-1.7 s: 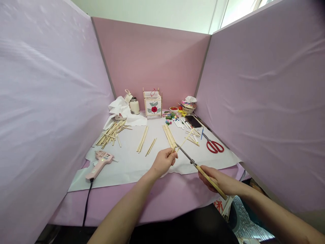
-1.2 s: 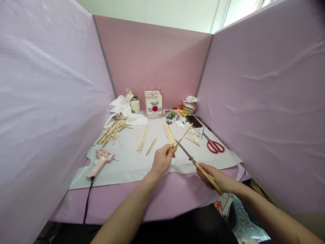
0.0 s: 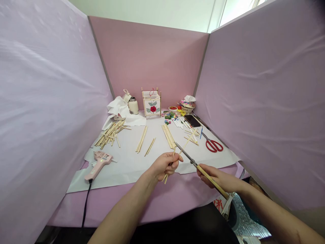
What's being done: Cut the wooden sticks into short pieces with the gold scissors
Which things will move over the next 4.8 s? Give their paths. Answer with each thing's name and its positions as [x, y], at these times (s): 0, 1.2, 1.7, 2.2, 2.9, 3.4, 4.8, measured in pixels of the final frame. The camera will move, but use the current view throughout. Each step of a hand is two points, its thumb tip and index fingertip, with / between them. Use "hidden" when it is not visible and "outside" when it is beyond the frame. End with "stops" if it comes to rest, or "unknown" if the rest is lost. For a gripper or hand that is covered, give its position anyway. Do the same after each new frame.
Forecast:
gold-handled scissors: [199, 168] [193, 166] [192, 165] [191, 166] [189, 165] [186, 161] [175, 151]
pair of wooden sticks, one long and one short: [176, 159] [174, 147] [175, 150] [175, 150] [174, 150] [159, 156] [157, 142]
left hand: [179, 155]/[182, 162] [173, 150]/[175, 156] [173, 153]/[174, 151] [175, 151]/[176, 158] [172, 153]/[174, 154] [165, 148]/[166, 155] [158, 144]/[159, 149]
right hand: [199, 177]/[201, 179] [193, 173]/[197, 177] [191, 173]/[194, 178] [192, 174]/[195, 177] [190, 172]/[194, 176] [187, 169]/[190, 170] [176, 157]/[178, 160]

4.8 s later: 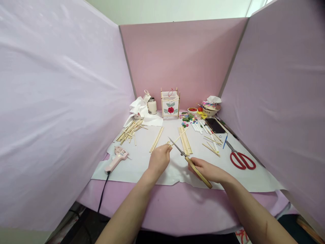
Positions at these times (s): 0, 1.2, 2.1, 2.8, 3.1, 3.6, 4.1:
gold-handled scissors: [188, 160] [192, 160] [196, 163] [199, 164] [197, 164] [201, 167] [204, 172]
pair of wooden sticks, one long and one short: [170, 146] [176, 148] [179, 150] [177, 155] [178, 149] [180, 153] [178, 162]
left hand: [170, 148]/[171, 154] [175, 150]/[176, 154] [177, 154]/[177, 159] [180, 152]/[181, 160] [179, 151]/[180, 158] [181, 151]/[184, 158] [181, 156]/[182, 162]
right hand: [189, 167]/[192, 170] [192, 167]/[197, 171] [197, 172]/[202, 176] [201, 174]/[204, 176] [198, 172]/[201, 176] [203, 176]/[206, 179] [206, 182]/[210, 184]

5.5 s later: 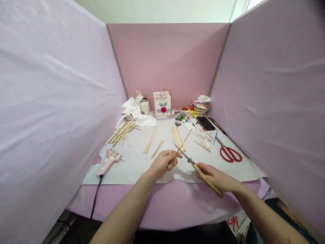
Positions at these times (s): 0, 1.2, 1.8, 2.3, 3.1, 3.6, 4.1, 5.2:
gold-handled scissors: [196, 166] [199, 170] [196, 157] [193, 146] [184, 153] stops
pair of wooden sticks, one long and one short: [176, 155] [175, 158] [168, 151] [163, 142] [163, 141] [165, 144] stops
left hand: [177, 152]/[180, 159] [178, 154]/[179, 159] [169, 146]/[172, 152] [164, 142]/[167, 145] [162, 142]/[166, 143] [165, 144]/[167, 150] [165, 145]/[166, 150] [164, 146]/[165, 151]

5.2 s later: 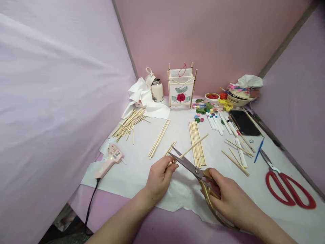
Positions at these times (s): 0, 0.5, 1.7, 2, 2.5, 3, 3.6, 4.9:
gold-handled scissors: [203, 178] [205, 184] [204, 181] [204, 181] [208, 186] [204, 183] [204, 183] [205, 185]
pair of wooden sticks, one long and one short: [177, 159] [178, 162] [177, 158] [180, 161] [180, 165] stops
left hand: [175, 164]/[174, 172] [177, 164]/[177, 173] [176, 163]/[176, 172] [176, 167]/[179, 171] [180, 169]/[180, 178] [176, 168]/[179, 172] [178, 167]/[178, 177] [179, 167]/[179, 176]
right hand: [208, 190]/[210, 189] [210, 195]/[213, 195] [207, 191]/[212, 194] [206, 192]/[211, 192] [211, 195]/[217, 197] [205, 193]/[213, 196] [207, 195]/[210, 196] [208, 194]/[215, 197]

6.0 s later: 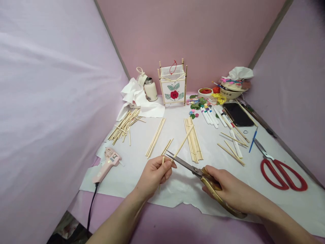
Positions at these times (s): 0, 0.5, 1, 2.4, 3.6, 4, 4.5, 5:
gold-handled scissors: [203, 177] [201, 177] [208, 185] [211, 189] [204, 177] [203, 178] [205, 179] [202, 181]
pair of wooden sticks, one long and one short: [173, 159] [176, 160] [176, 174] [178, 181] [172, 164] [172, 163] [169, 168] [172, 161]
left hand: [172, 161]/[172, 172] [173, 165]/[175, 172] [174, 176]/[175, 189] [176, 182]/[173, 195] [172, 162]/[175, 169] [172, 163]/[174, 172] [171, 161]/[176, 170] [172, 165]/[174, 172]
right hand: [204, 184]/[213, 188] [202, 186]/[209, 189] [210, 192]/[217, 193] [213, 197]/[219, 196] [204, 191]/[210, 190] [204, 190]/[210, 192] [204, 192]/[214, 193] [203, 196]/[210, 196]

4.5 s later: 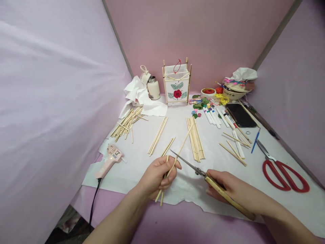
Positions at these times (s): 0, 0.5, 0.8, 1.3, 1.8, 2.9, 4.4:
gold-handled scissors: [207, 178] [204, 179] [205, 180] [212, 184] [206, 179] [206, 177] [208, 179]
pair of wooden sticks, one long and one short: [173, 165] [175, 158] [178, 162] [178, 175] [178, 160] [177, 160] [178, 166]
left hand: [175, 158]/[179, 167] [175, 163]/[176, 169] [179, 164]/[179, 174] [180, 171]/[179, 183] [176, 165]/[178, 169] [179, 163]/[179, 169] [181, 165]/[183, 174]
right hand: [206, 190]/[216, 191] [205, 193]/[212, 194] [205, 194]/[213, 197] [215, 197]/[219, 196] [208, 191]/[214, 194] [208, 187]/[213, 191] [211, 194]/[216, 194]

